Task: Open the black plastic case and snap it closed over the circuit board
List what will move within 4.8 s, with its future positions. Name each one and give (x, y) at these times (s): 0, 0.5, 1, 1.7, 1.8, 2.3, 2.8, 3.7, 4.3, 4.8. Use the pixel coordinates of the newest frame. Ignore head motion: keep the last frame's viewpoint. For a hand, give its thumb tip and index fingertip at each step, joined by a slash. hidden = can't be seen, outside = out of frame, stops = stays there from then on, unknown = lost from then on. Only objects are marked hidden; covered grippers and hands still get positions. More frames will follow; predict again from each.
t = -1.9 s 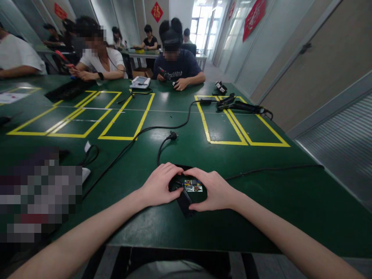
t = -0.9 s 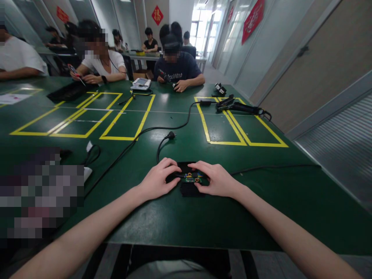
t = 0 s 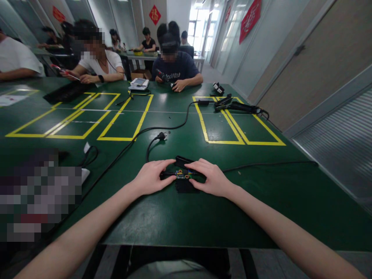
left hand: (175, 177)/(175, 164) (174, 175)/(177, 168) (172, 168)/(170, 170) (174, 176)/(170, 179) (174, 176)/(170, 177) (174, 176)/(176, 176) (176, 175)/(176, 179) (176, 174)/(177, 163) (176, 176)/(183, 171) (175, 176)/(176, 165)
right hand: (191, 179)/(182, 168) (189, 177)/(183, 166) (197, 168)/(196, 169) (198, 173)/(197, 176) (198, 173)/(197, 175) (197, 175)/(197, 178) (194, 172)/(199, 179) (195, 171)/(198, 172) (196, 169)/(193, 170) (197, 170)/(191, 161)

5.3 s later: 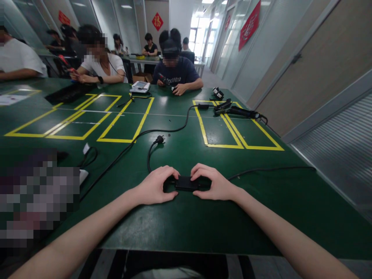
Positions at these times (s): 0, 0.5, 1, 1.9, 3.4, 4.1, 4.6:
black plastic case base half: (186, 189) (187, 191) (187, 194) (187, 194) (184, 190) (203, 168) (266, 141)
black plastic case cover half: (186, 183) (187, 185) (187, 188) (187, 190) (184, 185) (203, 163) (266, 136)
left hand: (174, 193)/(178, 181) (174, 193)/(180, 184) (177, 197)/(182, 185) (186, 198)/(182, 190) (185, 190)/(175, 188) (183, 190)/(187, 165) (185, 201)/(189, 179)
right hand: (193, 192)/(192, 183) (192, 193)/(190, 185) (187, 198)/(188, 186) (187, 200)/(188, 190) (186, 194)/(177, 179) (202, 170)/(193, 155) (260, 138)/(268, 128)

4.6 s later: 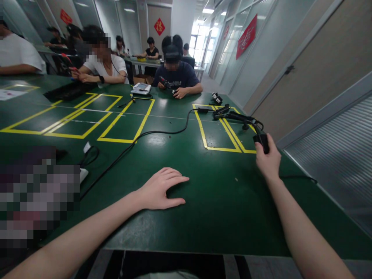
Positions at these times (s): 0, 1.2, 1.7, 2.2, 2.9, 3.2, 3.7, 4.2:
black plastic case base half: (262, 146) hidden hidden hidden hidden hidden (252, 154) hidden
black plastic case cover half: (262, 141) hidden hidden (265, 152) hidden hidden hidden hidden
left hand: (185, 202)/(189, 180) (184, 207)/(187, 188) (184, 206)/(186, 191) (183, 201)/(184, 192) stops

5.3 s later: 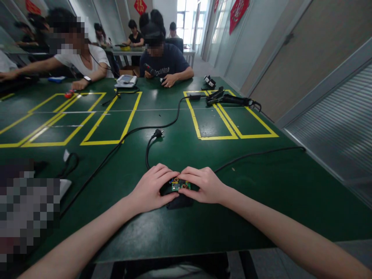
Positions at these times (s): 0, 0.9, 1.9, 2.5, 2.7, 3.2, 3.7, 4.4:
green circuit board on black power cord: (181, 185) (177, 182) (177, 182) (175, 177) stops
black plastic case base half: (180, 202) (180, 202) (180, 202) (177, 189) (177, 187) (181, 182) stops
left hand: (178, 192)/(181, 177) (176, 188)/(178, 172) (168, 183)/(172, 176) (164, 176)/(170, 173) (164, 173)/(169, 165) (166, 180)/(167, 164) (166, 177)/(167, 164) (162, 174)/(162, 178)
right hand: (179, 190)/(177, 181) (179, 186)/(175, 177) (184, 192)/(180, 178) (184, 183)/(178, 170) (184, 182)/(179, 167) (185, 186)/(180, 169) (189, 179)/(185, 168) (194, 168)/(196, 173)

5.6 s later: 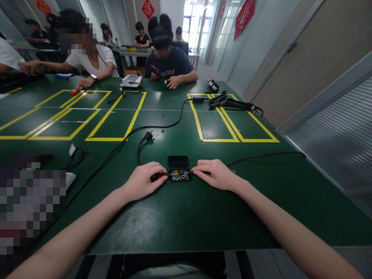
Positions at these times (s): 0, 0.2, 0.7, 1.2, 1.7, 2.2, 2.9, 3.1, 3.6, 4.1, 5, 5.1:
black plastic case base half: (181, 179) (181, 179) (181, 179) (181, 179) (181, 179) (181, 179) (181, 179) (181, 179) (181, 179) (180, 185) (182, 186) (183, 188)
black plastic case cover half: (178, 161) (178, 161) (178, 161) (178, 162) (182, 166) (182, 167) (182, 169) (182, 169) (182, 175) (181, 178) (183, 181) (184, 182)
left hand: (166, 176)/(166, 178) (168, 176)/(168, 178) (170, 175)/(167, 179) (173, 183)/(175, 163) (171, 185)/(176, 160) (171, 185)/(176, 157) (171, 186)/(177, 159) (171, 186)/(176, 159) (172, 186)/(177, 173) (171, 186)/(179, 175) (175, 186)/(183, 175) (175, 186)/(182, 176)
right hand: (193, 172)/(191, 176) (191, 170)/(194, 177) (190, 172)/(193, 177) (190, 169)/(183, 162) (191, 171)/(184, 163) (190, 172)/(185, 163) (191, 172)/(184, 165) (191, 171)/(184, 165) (189, 176)/(186, 175) (189, 189)/(191, 181) (189, 189)/(186, 180) (187, 192)/(185, 181)

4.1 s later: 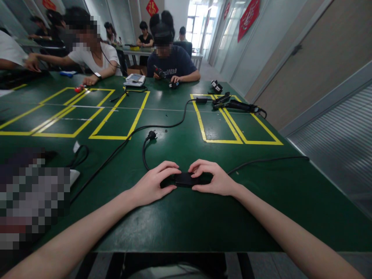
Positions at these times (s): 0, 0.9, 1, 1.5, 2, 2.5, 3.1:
left hand: (174, 185)/(182, 175) (178, 186)/(186, 175) (177, 185)/(185, 176) (183, 185)/(184, 174) (184, 187)/(189, 168) (185, 184)/(184, 170) (184, 183)/(181, 173)
right hand: (192, 189)/(194, 181) (192, 189)/(189, 180) (190, 192)/(188, 181) (186, 186)/(185, 178) (187, 184)/(184, 175) (191, 183)/(183, 175) (186, 183)/(184, 175)

